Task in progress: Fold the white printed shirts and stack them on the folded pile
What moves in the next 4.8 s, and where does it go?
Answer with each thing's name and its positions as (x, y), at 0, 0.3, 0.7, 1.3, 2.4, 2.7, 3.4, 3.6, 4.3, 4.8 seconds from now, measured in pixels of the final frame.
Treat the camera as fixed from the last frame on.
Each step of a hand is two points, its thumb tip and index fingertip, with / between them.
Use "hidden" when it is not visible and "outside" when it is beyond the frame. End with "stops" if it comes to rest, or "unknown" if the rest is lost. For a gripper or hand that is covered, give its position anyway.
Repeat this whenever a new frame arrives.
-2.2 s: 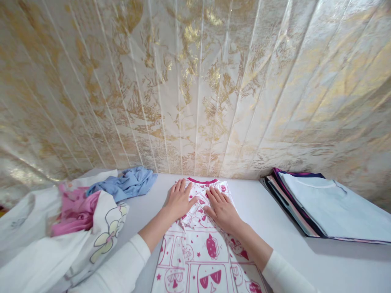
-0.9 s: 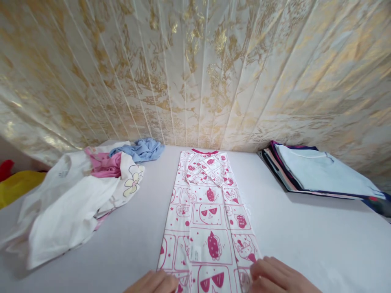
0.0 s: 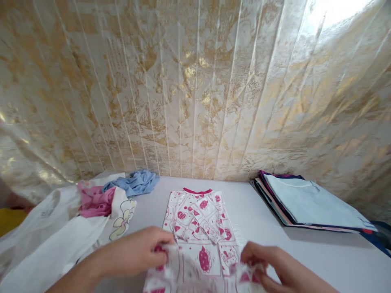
white shirt with pink print and collar: (200, 248) (199, 221) (198, 219) (199, 212) (197, 212) stops
left hand: (161, 263)/(161, 267) (181, 189)/(180, 190) (177, 186)/(179, 184) (216, 239)/(219, 218) (172, 184)/(176, 180) (200, 207)/(203, 194) (208, 228)/(213, 213) (218, 228)/(221, 214) (203, 229)/(208, 212) (198, 231)/(202, 213)
right hand: (248, 250)/(242, 254) (225, 190)/(220, 189) (223, 190)/(220, 188) (219, 186)/(217, 185) (214, 186)/(212, 183) (221, 195)/(221, 187) (232, 217)/(229, 212) (230, 222)/(228, 216) (220, 226)/(213, 214) (199, 226)/(196, 207)

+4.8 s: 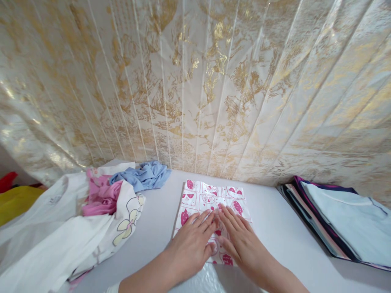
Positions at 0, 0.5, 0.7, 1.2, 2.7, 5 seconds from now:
white shirt with pink print and collar: (213, 218) (213, 218) (213, 218) (212, 223) (212, 221) (232, 237)
left hand: (216, 246)/(221, 222) (218, 244)/(217, 226) (216, 241)/(216, 222) (206, 234)/(204, 212) (244, 242)/(239, 217) (188, 195)/(189, 189)
right hand: (217, 239)/(213, 213) (184, 196)/(180, 184) (190, 187)/(186, 178) (186, 183)/(186, 183) (236, 187)/(235, 187) (254, 192)/(250, 187)

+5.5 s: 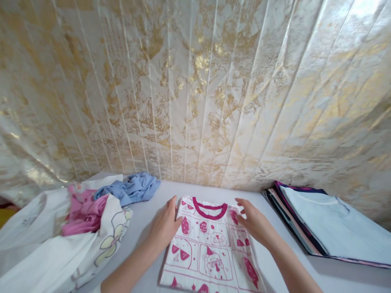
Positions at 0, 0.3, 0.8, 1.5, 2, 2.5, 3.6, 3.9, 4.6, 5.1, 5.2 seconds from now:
left hand: (180, 217)/(179, 198) (177, 246)/(184, 227) (167, 264)/(184, 241) (164, 279)/(185, 262) (165, 277)/(184, 266) (165, 280)/(186, 265) (191, 285)/(201, 252) (194, 239)/(197, 218) (196, 235)/(197, 216) outside/(255, 260) outside/(257, 261)
right hand: (238, 215)/(232, 202) (201, 197)/(195, 195) (183, 196)/(183, 199) (181, 200)/(180, 201) (185, 198)/(183, 200) (181, 197)/(182, 200) (190, 195)/(187, 190) (204, 236)/(196, 216) (209, 226)/(208, 206) (237, 206)/(237, 204) (236, 207)/(236, 203)

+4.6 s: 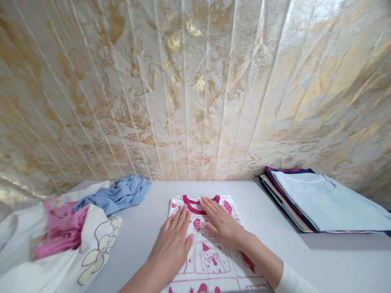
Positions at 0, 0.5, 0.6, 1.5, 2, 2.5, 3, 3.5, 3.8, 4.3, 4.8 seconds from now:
left hand: (191, 232)/(191, 212) (252, 284)/(251, 247) (255, 290)/(253, 248) (248, 265)/(252, 243) (233, 247)/(234, 226) (178, 236)/(190, 218) (199, 280)/(202, 246) (199, 252)/(197, 226) (196, 250)/(197, 225) (187, 267)/(191, 238) (199, 249)/(190, 221)
right hand: (204, 220)/(201, 200) (231, 196)/(231, 194) (230, 197)/(230, 193) (237, 199)/(233, 193) (238, 248)/(229, 222) (221, 259)/(217, 226) (208, 256)/(209, 224) (214, 241)/(215, 216) (211, 242)/(213, 216) (199, 273)/(200, 232) (214, 230)/(216, 205)

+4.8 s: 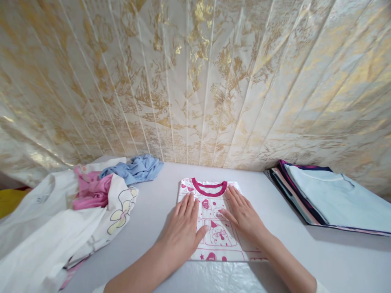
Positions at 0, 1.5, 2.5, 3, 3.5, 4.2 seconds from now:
left hand: (207, 223)/(200, 199) (214, 206)/(211, 187) (181, 213)/(184, 203) (179, 221)/(183, 200) (186, 243)/(182, 222) (179, 215)/(186, 203)
right hand: (221, 210)/(225, 189) (218, 201)/(221, 185) (245, 205)/(242, 203) (242, 205)/(241, 195) (248, 223)/(249, 206) (249, 219)/(242, 217)

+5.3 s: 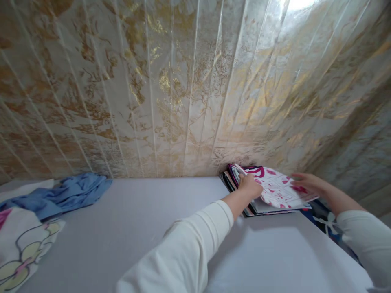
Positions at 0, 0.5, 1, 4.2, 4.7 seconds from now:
white shirt with pink print and collar: (274, 188) (267, 189) (265, 195) stops
left hand: (262, 183)/(255, 175) (259, 194)/(253, 189) (278, 227)/(267, 201) unknown

